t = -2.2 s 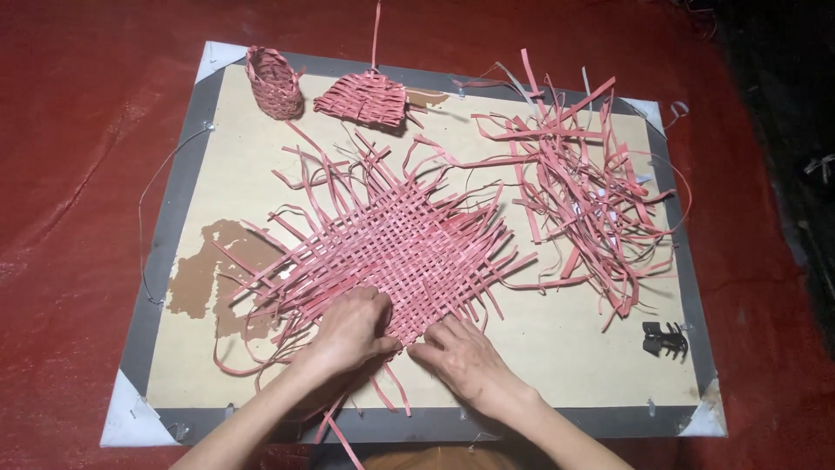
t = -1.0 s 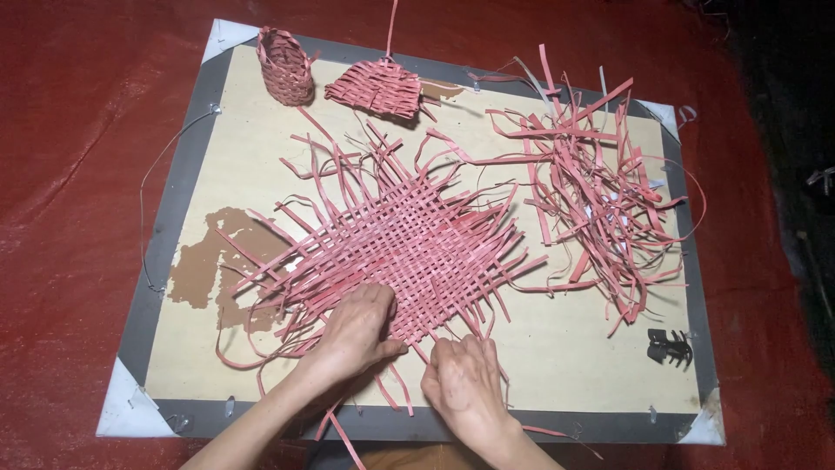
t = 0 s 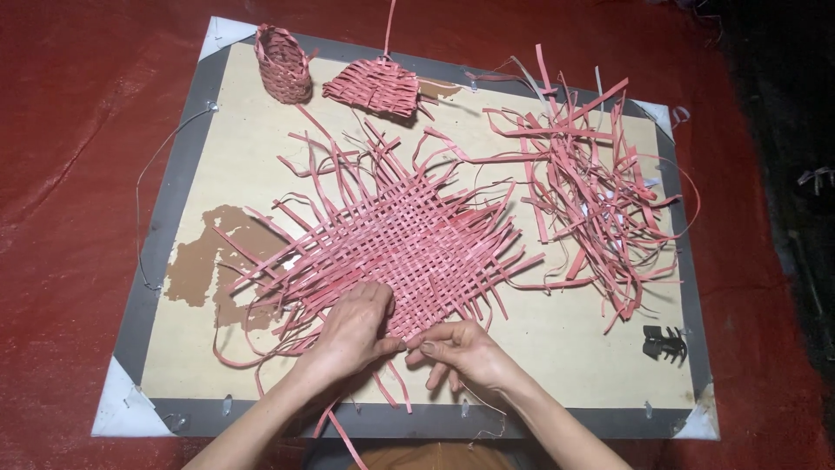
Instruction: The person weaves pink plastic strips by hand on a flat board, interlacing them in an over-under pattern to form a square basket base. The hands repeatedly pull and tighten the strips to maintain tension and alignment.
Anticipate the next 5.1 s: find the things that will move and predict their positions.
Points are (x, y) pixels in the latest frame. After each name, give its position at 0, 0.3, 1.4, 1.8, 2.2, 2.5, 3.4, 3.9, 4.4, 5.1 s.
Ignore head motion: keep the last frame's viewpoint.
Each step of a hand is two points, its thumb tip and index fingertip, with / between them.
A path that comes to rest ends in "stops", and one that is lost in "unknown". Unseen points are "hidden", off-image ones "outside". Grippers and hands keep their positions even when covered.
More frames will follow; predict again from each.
pink woven basket base: (391, 253) (390, 253) (392, 246) (394, 242) (397, 240) (400, 240) (398, 238) (401, 239) (396, 239) (403, 248)
left hand: (400, 344)/(385, 313) (399, 343)/(384, 314) (397, 314)/(382, 306) (393, 310)/(385, 306) (392, 311)/(385, 305) (392, 311)/(388, 306) (389, 306)/(385, 308) (394, 309)/(387, 305) (386, 306)/(386, 307) (393, 327)/(390, 328)
right hand: (419, 349)/(407, 348) (414, 344)/(413, 353) (403, 324)/(413, 339) (402, 324)/(411, 337) (404, 324)/(411, 334) (408, 321)/(417, 336) (408, 324)/(414, 338) (410, 328)/(415, 335) (407, 324)/(412, 337) (421, 330)/(427, 344)

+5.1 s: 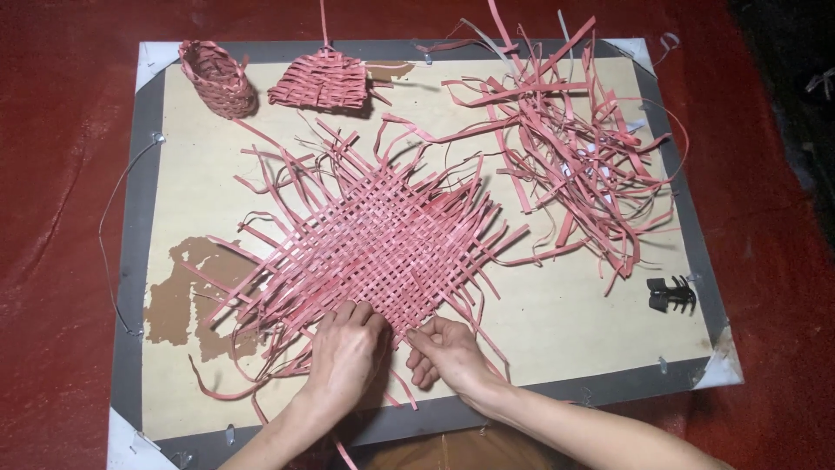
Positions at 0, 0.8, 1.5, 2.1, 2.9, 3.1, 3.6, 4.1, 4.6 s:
left hand: (377, 332)/(375, 333) (379, 329)/(386, 321) (380, 329)/(380, 333) (376, 332)/(388, 325) (391, 333)/(387, 327) (395, 335)/(386, 326) (391, 332)/(387, 328) (387, 334)/(386, 331) (382, 326)/(386, 320)

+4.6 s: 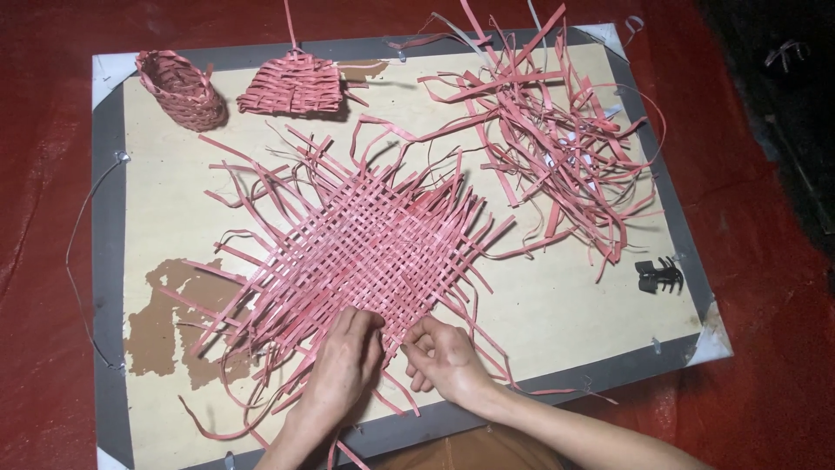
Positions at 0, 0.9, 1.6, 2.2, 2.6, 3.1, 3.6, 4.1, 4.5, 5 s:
left hand: (377, 334)/(381, 328) (377, 342)/(385, 324) (379, 341)/(385, 333) (391, 343)/(386, 348) (379, 340)/(375, 350) (386, 340)/(385, 334) (393, 338)/(389, 329) stops
right hand: (404, 345)/(406, 348) (404, 354)/(399, 347) (407, 364)/(405, 363) (404, 348)/(410, 351) (398, 350)/(412, 357) (401, 347)/(411, 355) (407, 344)/(413, 352) (400, 343)/(413, 345) (403, 344)/(415, 344) (397, 339)/(411, 341)

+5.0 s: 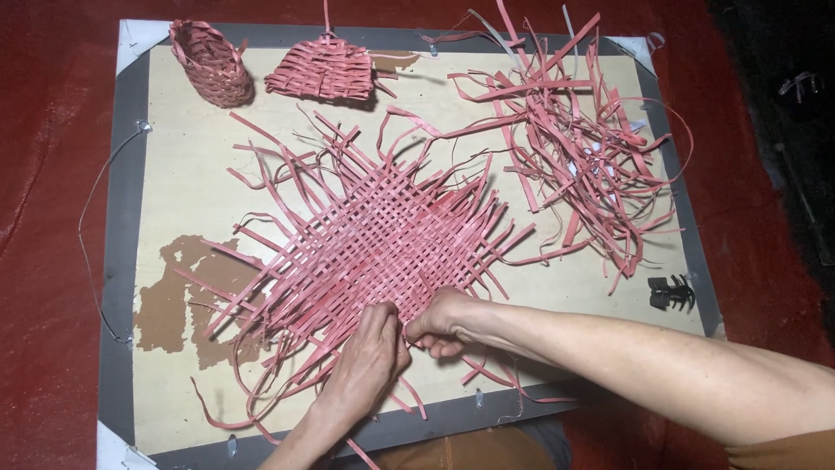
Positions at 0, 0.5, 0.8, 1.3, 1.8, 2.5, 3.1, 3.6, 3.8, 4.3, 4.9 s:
left hand: (403, 337)/(397, 326) (402, 335)/(396, 318) (401, 334)/(395, 327) (401, 337)/(395, 329) (388, 335)/(387, 343) (399, 342)/(395, 332) (399, 337)/(393, 328) (392, 335)/(391, 334) (388, 335)/(389, 326) (391, 340)/(391, 333) (389, 333)/(384, 328)
right hand: (405, 339)/(418, 342) (403, 338)/(417, 338) (408, 338)/(414, 351) (419, 351)/(414, 335) (424, 345)/(418, 334) (414, 349)/(418, 352) (406, 354)/(411, 352) (407, 350)/(410, 348) (411, 353)/(408, 345) (407, 352)/(404, 344) (409, 358)/(411, 347)

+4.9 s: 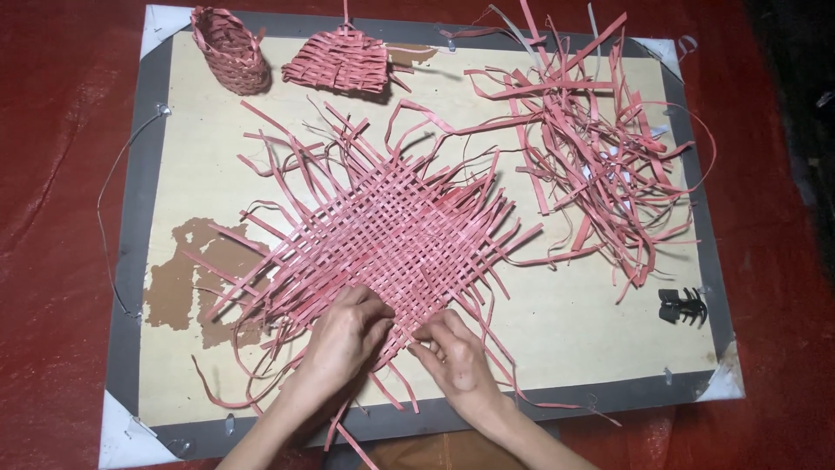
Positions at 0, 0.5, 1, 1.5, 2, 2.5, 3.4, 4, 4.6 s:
left hand: (393, 321)/(388, 316) (383, 305)/(384, 316) (383, 307)/(387, 314) (386, 309)/(381, 297) (388, 307)/(385, 293) (383, 305)/(387, 296) (387, 314)/(392, 316) (395, 317)/(398, 318) (384, 329)/(387, 331)
right hand: (411, 347)/(414, 337) (414, 344)/(416, 341) (409, 341)/(411, 334) (416, 337)/(412, 322) (417, 335)/(408, 319) (414, 333)/(410, 313) (421, 336)/(414, 313) (425, 336)/(419, 317) (432, 342)/(424, 320)

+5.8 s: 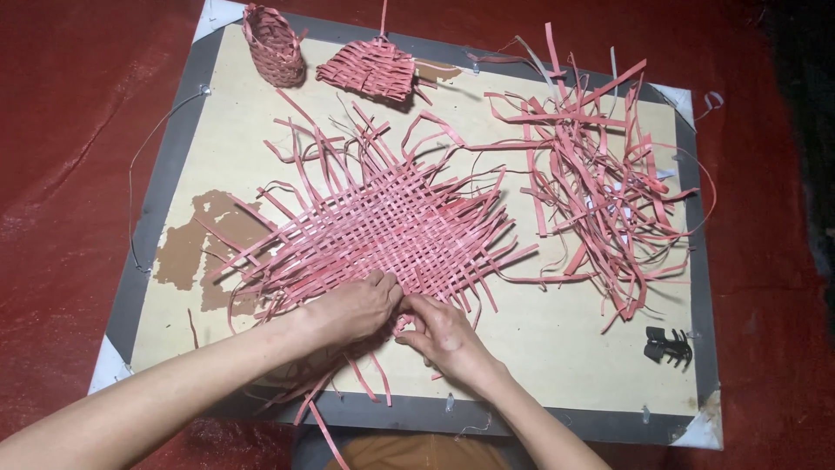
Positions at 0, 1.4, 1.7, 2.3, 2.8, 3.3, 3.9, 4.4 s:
pink woven basket base: (390, 243) (380, 243) (378, 242) (378, 243) (372, 250) stops
left hand: (374, 310)/(378, 303) (382, 294)/(384, 292) (376, 296)/(379, 298) (381, 292)/(375, 298) (369, 341)/(373, 315) (348, 377)/(378, 336) (363, 345)/(362, 301) (363, 346)/(358, 296)
right hand: (399, 336)/(397, 314) (408, 355)/(388, 328) (405, 346)/(389, 325) (415, 335)/(393, 325) (423, 338)/(412, 319) (383, 339)/(389, 317) (393, 322)/(384, 307) (392, 316)/(381, 297)

